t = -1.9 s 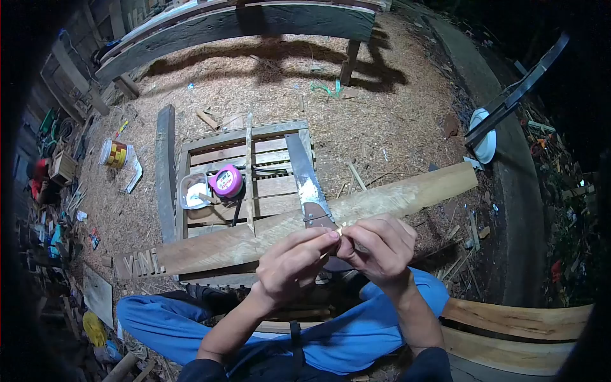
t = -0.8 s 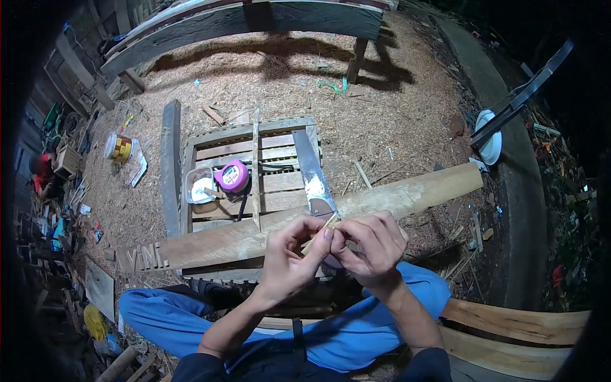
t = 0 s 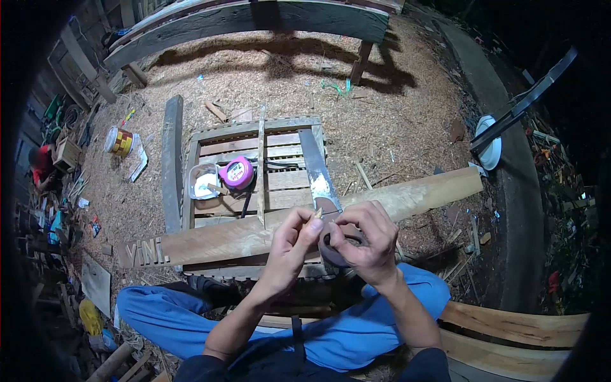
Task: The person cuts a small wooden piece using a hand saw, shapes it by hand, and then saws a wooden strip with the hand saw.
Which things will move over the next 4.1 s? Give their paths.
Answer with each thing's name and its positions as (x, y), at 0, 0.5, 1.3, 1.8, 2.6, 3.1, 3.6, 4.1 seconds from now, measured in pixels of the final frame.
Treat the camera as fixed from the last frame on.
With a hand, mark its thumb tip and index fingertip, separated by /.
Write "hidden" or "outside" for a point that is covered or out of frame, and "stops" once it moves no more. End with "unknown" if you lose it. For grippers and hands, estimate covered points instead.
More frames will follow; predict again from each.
small thin wooden piece: (318, 214) (330, 225) (332, 229) (323, 226) (311, 238) (305, 241) (308, 246) (312, 220)
left hand: (314, 219)/(322, 224) (320, 221)/(340, 225) (328, 234)/(326, 226) (317, 233)/(317, 227) (304, 241)/(307, 229) (302, 249)/(304, 235) (307, 252)/(307, 244) (304, 225)/(303, 220)
right hand: (332, 227)/(344, 223) (331, 235)/(329, 219) (339, 231)/(337, 230) (330, 231)/(328, 228) (314, 233)/(311, 244) (310, 235)/(299, 244) (309, 246)/(301, 251) (313, 224)/(311, 222)

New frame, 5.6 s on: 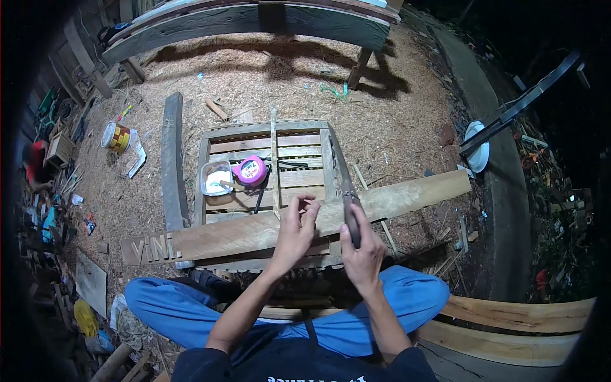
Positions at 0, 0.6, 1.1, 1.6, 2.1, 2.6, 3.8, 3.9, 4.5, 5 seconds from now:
hand saw with brown handle: (347, 187) (351, 203) (344, 208) (342, 206) (341, 209) (343, 210) (352, 226) (351, 224) (373, 216) (345, 208)
small thin wooden piece: (313, 202) (336, 210) (337, 210) (337, 211) (340, 212) hidden hidden hidden (342, 215) (335, 204)
left hand: (314, 206)/(313, 202) (332, 211)/(328, 203) (333, 213)/(331, 205) (334, 216)/(333, 207) (338, 218)/(336, 211) (345, 237)/(338, 208) (339, 235)/(337, 211) (339, 234)/(337, 209) (340, 226)/(337, 210) (336, 211)/(331, 200)
right hand: (344, 228)/(353, 207) (366, 251)/(376, 234) (361, 254)/(361, 239) (366, 251)/(366, 238) (368, 244)/(369, 238) (368, 242)/(371, 236) (381, 260)/(383, 254) (379, 257)/(381, 251) (396, 256)/(397, 251) (369, 242)/(370, 239)

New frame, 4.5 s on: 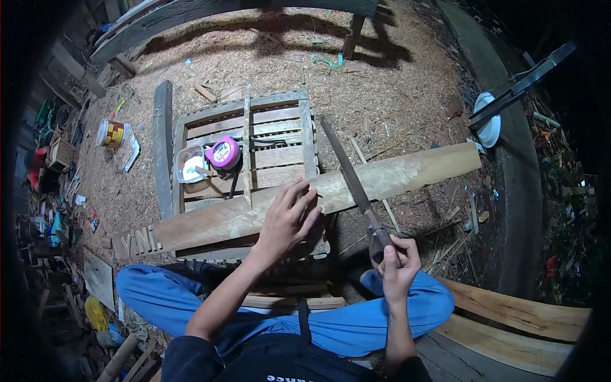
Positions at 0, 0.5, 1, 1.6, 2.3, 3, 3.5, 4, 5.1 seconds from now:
hand saw with brown handle: (360, 198) (324, 188) (310, 181) (311, 183) (310, 185) (316, 189) (324, 181) (317, 183) (298, 187)
small thin wooden piece: (320, 198) (311, 186) (306, 183) (301, 176) (303, 176) (305, 177) (303, 176) (299, 178) hidden
left hand: (318, 212)/(314, 193) (312, 193)/(307, 181) (304, 190)/(302, 180) (306, 189)/(303, 179) (302, 192)/(303, 176) (306, 187)/(303, 178) (300, 176)/(296, 161) (297, 188)/(293, 181) (288, 205)/(294, 185)
right hand: (386, 248)/(388, 241) (349, 232)/(353, 228) (338, 222)/(341, 217) (337, 226)/(340, 223) (335, 224)/(339, 222) (341, 222)/(344, 221) (350, 227)/(351, 225) (341, 230)/(342, 226) (303, 236)/(311, 227)

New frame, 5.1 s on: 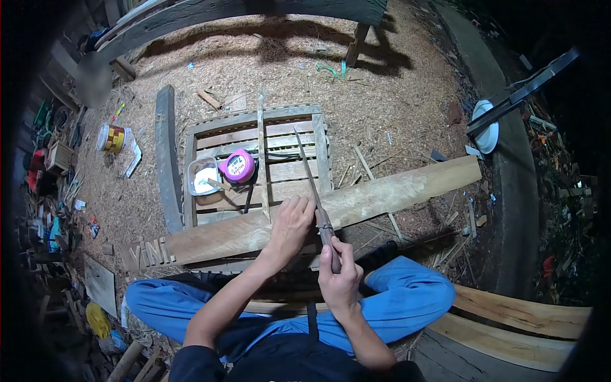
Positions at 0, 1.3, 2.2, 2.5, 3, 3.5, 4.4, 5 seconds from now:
left hand: (305, 218)/(311, 199) (310, 217)/(312, 207) (310, 216)/(313, 193) (309, 217)/(312, 204) (307, 218)/(313, 197) (311, 218)/(312, 199) (315, 212)/(315, 194) (305, 225)/(307, 211)
right hand: (324, 249)/(331, 241) (330, 247)/(334, 240) (328, 250)/(332, 242) (332, 251)/(335, 247) (326, 250)/(329, 245) (325, 248)/(330, 241) (339, 246)/(342, 242) (317, 264)/(328, 256)

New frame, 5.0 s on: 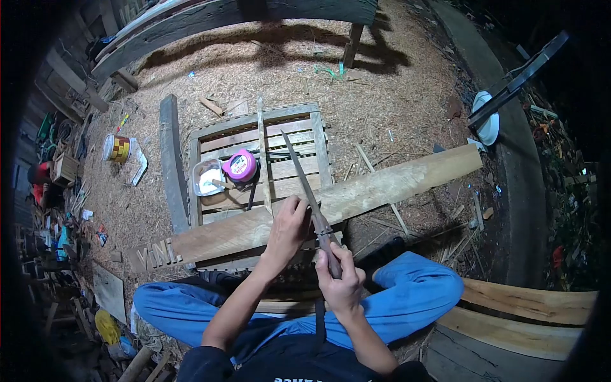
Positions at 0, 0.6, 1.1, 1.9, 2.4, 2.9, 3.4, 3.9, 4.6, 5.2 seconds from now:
hand saw with brown handle: (312, 203) (314, 208) (301, 205) (310, 190) (283, 193) (320, 198) (263, 203) (278, 219) (323, 197) (301, 165)
small thin wooden piece: hidden hidden hidden hidden hidden hidden hidden hidden (272, 217) (239, 223)
left hand: (307, 219)/(308, 204) (302, 229)/(307, 208) (295, 223)/(294, 210) (277, 187)/(273, 180) (276, 216)/(272, 211) (229, 191)/(225, 184) (260, 224)/(256, 207) (268, 232)/(264, 223) (266, 225)/(270, 221) (240, 230)/(243, 225)
right hand: (319, 256)/(330, 248) (323, 260)/(331, 253) (315, 259)/(322, 250) (333, 268)/(347, 261) (309, 271)/(318, 262) (344, 270)/(354, 264) (303, 274)/(305, 265) (328, 279)/(332, 272) (328, 247)/(344, 236) (296, 196)/(301, 188)

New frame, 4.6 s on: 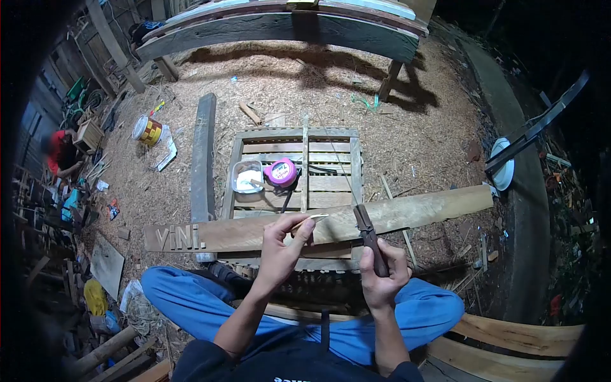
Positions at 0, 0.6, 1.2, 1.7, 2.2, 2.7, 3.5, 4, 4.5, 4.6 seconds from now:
hand saw with brown handle: (359, 210) (339, 181) stops
small thin wooden piece: (318, 217) (282, 219) (315, 226) (342, 239) (352, 241) (352, 248) (351, 240) (360, 228) stops
left hand: (313, 223)/(314, 221) (282, 226)/(284, 222) (311, 232)/(306, 228) (338, 243)/(336, 237) (346, 247)/(346, 238) (344, 252)/(348, 243) (341, 251)/(344, 241) (350, 233)/(349, 224) stops
right hand: (362, 250)/(377, 242) (335, 206)/(341, 200) (326, 222)/(326, 221) (347, 239)/(345, 242) (360, 237)/(356, 255) (357, 246)/(362, 263) (356, 247)/(357, 237) (362, 231)/(359, 226) (357, 231)/(360, 222) (358, 231)/(361, 221)

